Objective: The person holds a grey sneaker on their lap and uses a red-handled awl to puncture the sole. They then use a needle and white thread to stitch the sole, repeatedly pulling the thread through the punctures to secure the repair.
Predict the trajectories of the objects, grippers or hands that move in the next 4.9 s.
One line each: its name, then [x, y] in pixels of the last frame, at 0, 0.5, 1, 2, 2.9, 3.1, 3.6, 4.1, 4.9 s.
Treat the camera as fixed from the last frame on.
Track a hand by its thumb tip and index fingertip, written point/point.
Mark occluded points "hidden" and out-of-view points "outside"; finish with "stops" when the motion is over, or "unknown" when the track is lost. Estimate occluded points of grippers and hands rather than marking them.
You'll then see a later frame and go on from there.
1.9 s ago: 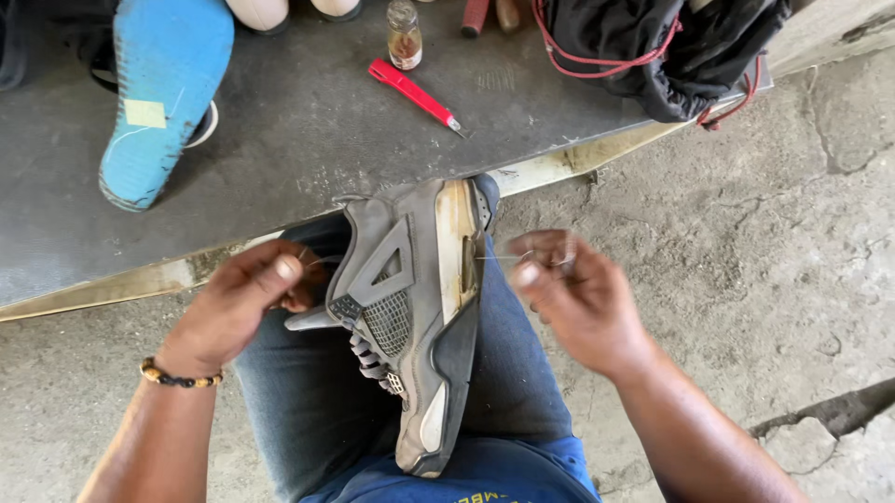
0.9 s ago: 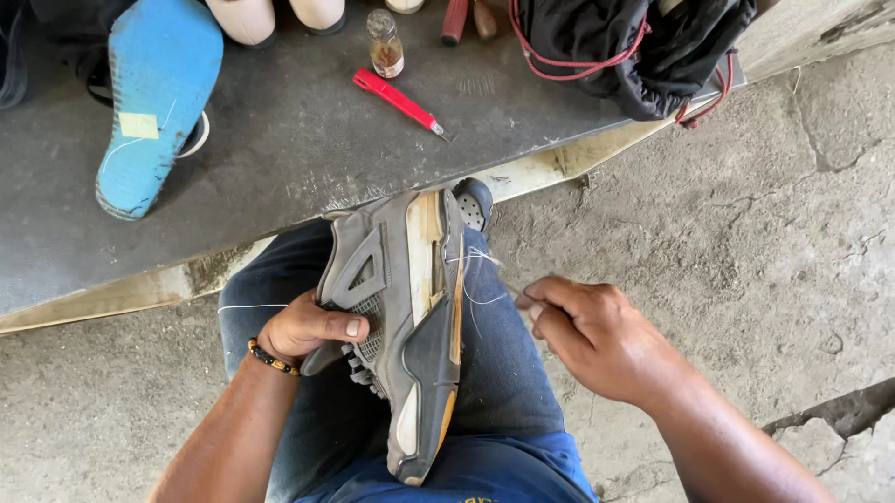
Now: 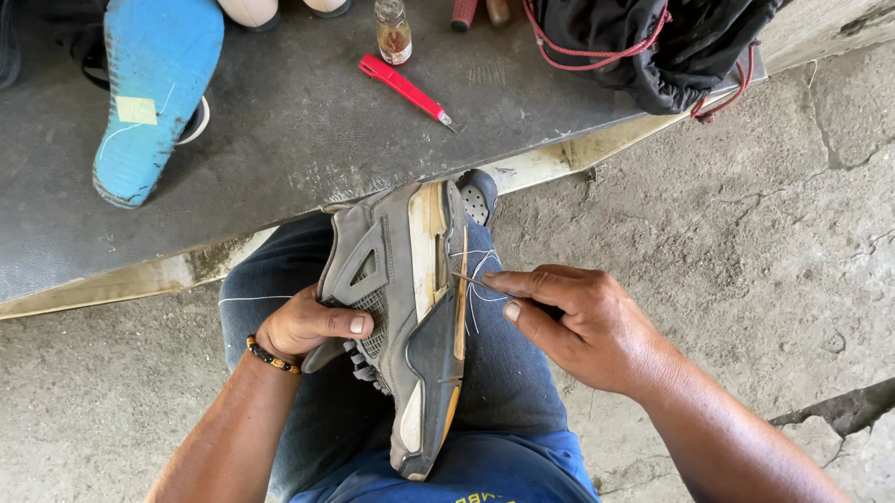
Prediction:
grey sneaker: [403, 319] [404, 316] [394, 312] [298, 372] [311, 345] [295, 353] [317, 358] [299, 376] [300, 377]
wooden-handled stitching awl: [517, 296] [507, 278] [506, 278] [392, 164] [345, 114] stops
red utility knife: [407, 91] [407, 91] [407, 91] [407, 91] [407, 91] [405, 84] [485, 272] [429, 374] [418, 388]
left hand: [376, 335]/[392, 304] [369, 338]/[392, 305] [343, 323]/[375, 282] [209, 405]/[275, 335] [271, 384]/[281, 327] [261, 395]/[275, 328] [284, 400]/[291, 339] [271, 431]/[297, 379] [272, 431]/[301, 381]
right hand: [508, 308]/[485, 286] [517, 299]/[476, 275] [505, 299]/[483, 273] [391, 174]/[386, 143] [390, 108]/[386, 64] [409, 118]/[417, 105] [415, 312]/[399, 287] [347, 419]/[335, 378] [327, 423]/[317, 403]

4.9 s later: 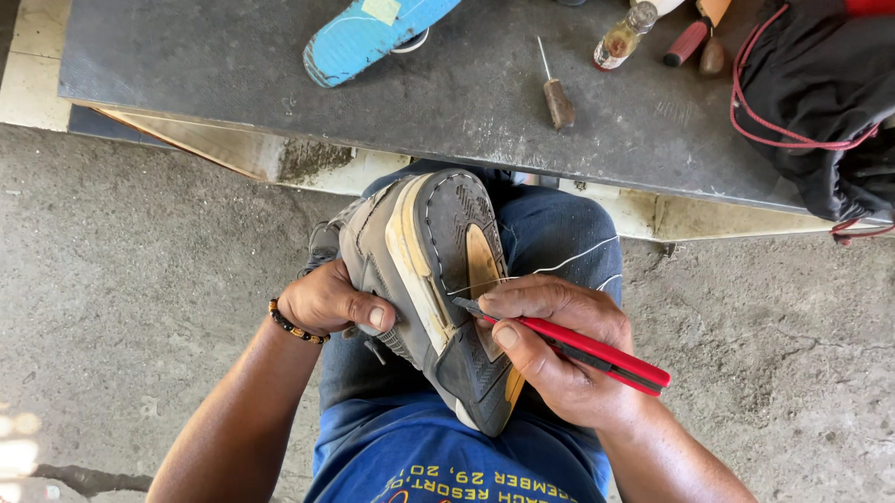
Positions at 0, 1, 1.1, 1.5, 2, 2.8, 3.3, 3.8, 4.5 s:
red utility knife: [571, 344] [580, 348] [583, 339] [587, 335] [589, 332] [596, 365] [594, 379] [561, 430] [605, 390]
left hand: [387, 329]/[419, 299] [390, 328]/[424, 298] [391, 329]/[425, 297] [391, 329]/[424, 296] [393, 331]/[424, 298] [397, 322]/[429, 290] [397, 328]/[425, 302] [405, 327]/[431, 301] [397, 320]/[418, 306]
right hand: [502, 333]/[491, 314] [509, 338]/[499, 313] [516, 333]/[504, 307] [516, 329]/[505, 307] [520, 327]/[506, 306] [531, 358]/[515, 336] [523, 350]/[513, 326] [501, 370]/[496, 347] [548, 370]/[535, 323]

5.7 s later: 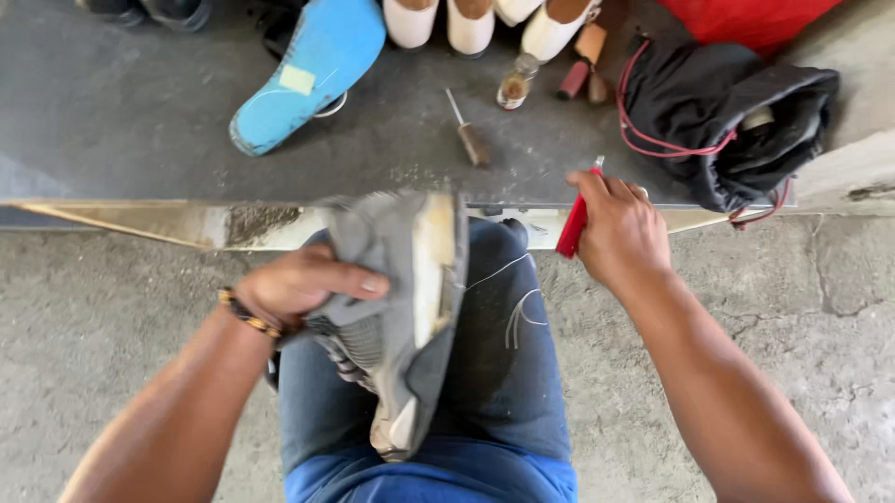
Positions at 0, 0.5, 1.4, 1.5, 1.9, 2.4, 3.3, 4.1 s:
grey sneaker: [401, 310] [450, 312] [443, 321] [443, 323] [445, 320] [451, 320] [455, 308] [455, 307]
wooden-handled stitching awl: [468, 136] [468, 136] [584, 301] [575, 320] [570, 324] [568, 323] [546, 320] [555, 303]
red utility knife: [579, 212] [567, 141] stops
white thread: [515, 286] [515, 286] [515, 286] [515, 286] [515, 286] [515, 286] [515, 286] [356, 274]
left hand: [376, 297]/[398, 270] [439, 342]/[452, 306] [420, 321]/[435, 285] [419, 323]/[434, 287] [420, 321]/[434, 283] [428, 342]/[449, 294] [459, 352]/[466, 328] [344, 251]/[347, 250]
right hand: [596, 226]/[576, 189] [574, 158]/[574, 130] [567, 328]/[544, 283] [568, 345]/[544, 310] [560, 342]/[537, 313] [566, 344]/[538, 312] [531, 329]/[518, 337] [538, 310]/[540, 313]

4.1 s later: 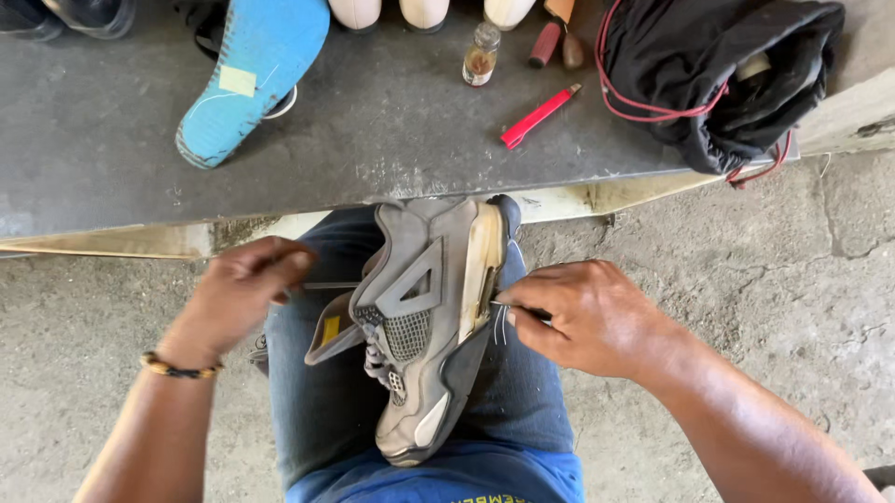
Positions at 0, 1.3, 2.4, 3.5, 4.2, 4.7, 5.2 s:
grey sneaker: [425, 321] [451, 324] [438, 322] [420, 319] [415, 319] stops
wooden-handled stitching awl: [529, 310] [539, 296] [532, 318] [537, 289] [543, 303] stops
white thread: [329, 285] [292, 273] [513, 282] [498, 303] [496, 301] [495, 294] [494, 288]
left hand: [309, 266]/[314, 263] [442, 292]/[447, 287] [413, 346]/[425, 292] [348, 299]/[356, 271] [368, 319]/[369, 311] [370, 330]/[383, 340] [366, 330]/[377, 342]
right hand: [513, 316]/[516, 319] [519, 310]/[535, 314] [540, 297]/[526, 326] [529, 294]/[517, 279] [530, 306]/[518, 298] [522, 318]/[513, 308] [527, 308]/[518, 301]

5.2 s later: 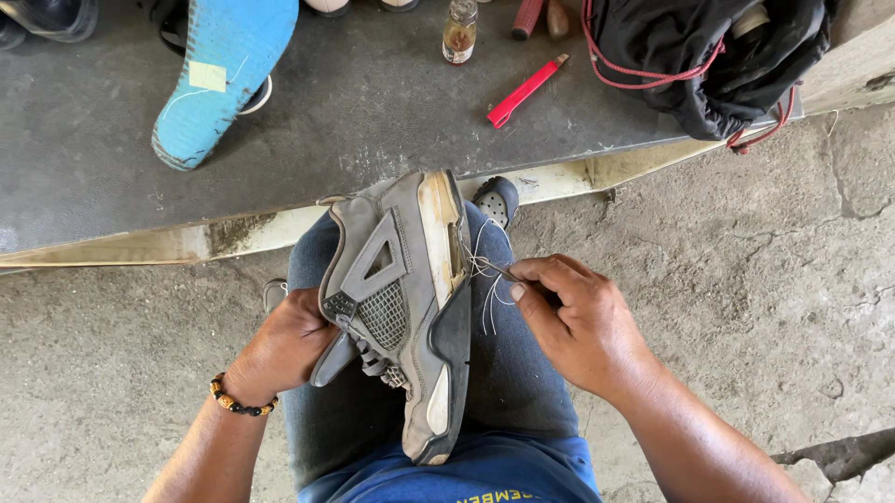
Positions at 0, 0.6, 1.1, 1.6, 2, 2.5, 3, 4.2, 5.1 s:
grey sneaker: [406, 307] [407, 305] [407, 304] [405, 305] [403, 305] [418, 305] [407, 311] [421, 302] [429, 305]
wooden-handled stitching awl: [534, 288] [533, 285] [672, 302] [547, 284] [495, 267] [581, 283] [538, 307] [525, 286] [518, 276]
white thread: [484, 271] [486, 269] [539, 248] [491, 253] [469, 266] [490, 248] stops
left hand: [359, 322]/[371, 334] [367, 326]/[381, 336] [314, 311]/[325, 312] [359, 310]/[370, 301] [300, 302]/[284, 327] [402, 363]/[419, 294] [386, 342]/[397, 289] [420, 344]/[428, 310] [351, 315]/[365, 269]
right hand: [521, 290]/[511, 283] [517, 286]/[506, 278] [712, 320]/[671, 273] [544, 277]/[509, 259] [445, 292]/[486, 287] [568, 276]/[548, 255] [525, 322]/[503, 293] [526, 297]/[491, 285] [504, 280]/[500, 286]

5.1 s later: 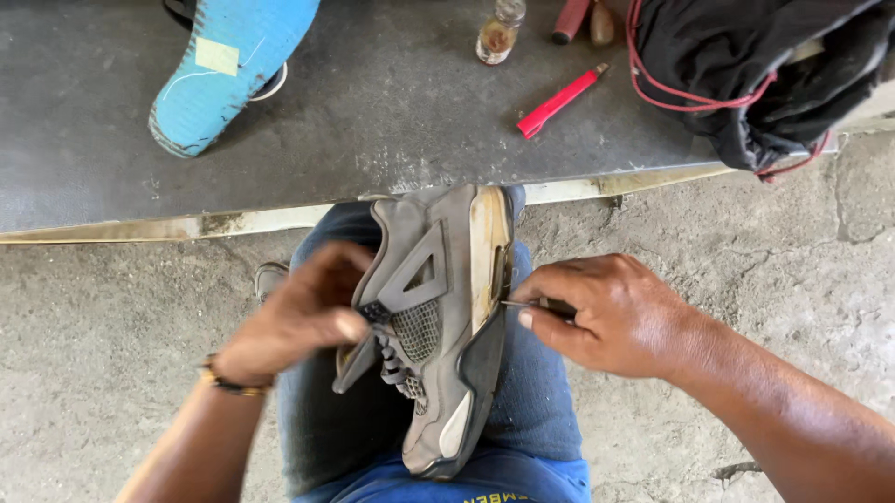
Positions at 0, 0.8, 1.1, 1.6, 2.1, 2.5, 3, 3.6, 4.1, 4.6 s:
grey sneaker: [438, 319] [438, 319] [438, 319] [446, 321] [444, 322] [403, 311] [398, 318] stops
wooden-handled stitching awl: [545, 306] [555, 319] [540, 318] [541, 325] [579, 325] [674, 329] [495, 320] [535, 297] [539, 304] [866, 417]
white thread: [512, 282] [346, 304] [393, 304] [468, 304] [539, 304] [563, 289] [247, 284] [481, 286] [482, 290] [628, 269]
left hand: [366, 336]/[378, 279] [373, 269]/[377, 271] [379, 250]/[391, 241] [433, 337]/[444, 292] [441, 343]/[448, 318] [375, 324]/[383, 269] [166, 276]/[152, 301] [314, 313]/[315, 285] [340, 330]/[344, 327] [325, 327]/[340, 325]
right hand: [531, 310]/[525, 314] [544, 330]/[538, 324] [539, 325]/[543, 340] [523, 342]/[545, 345] [527, 345]/[578, 343] [695, 301]/[678, 330] [444, 358]/[486, 355] [520, 303]/[504, 283] [538, 314]/[514, 298] outside

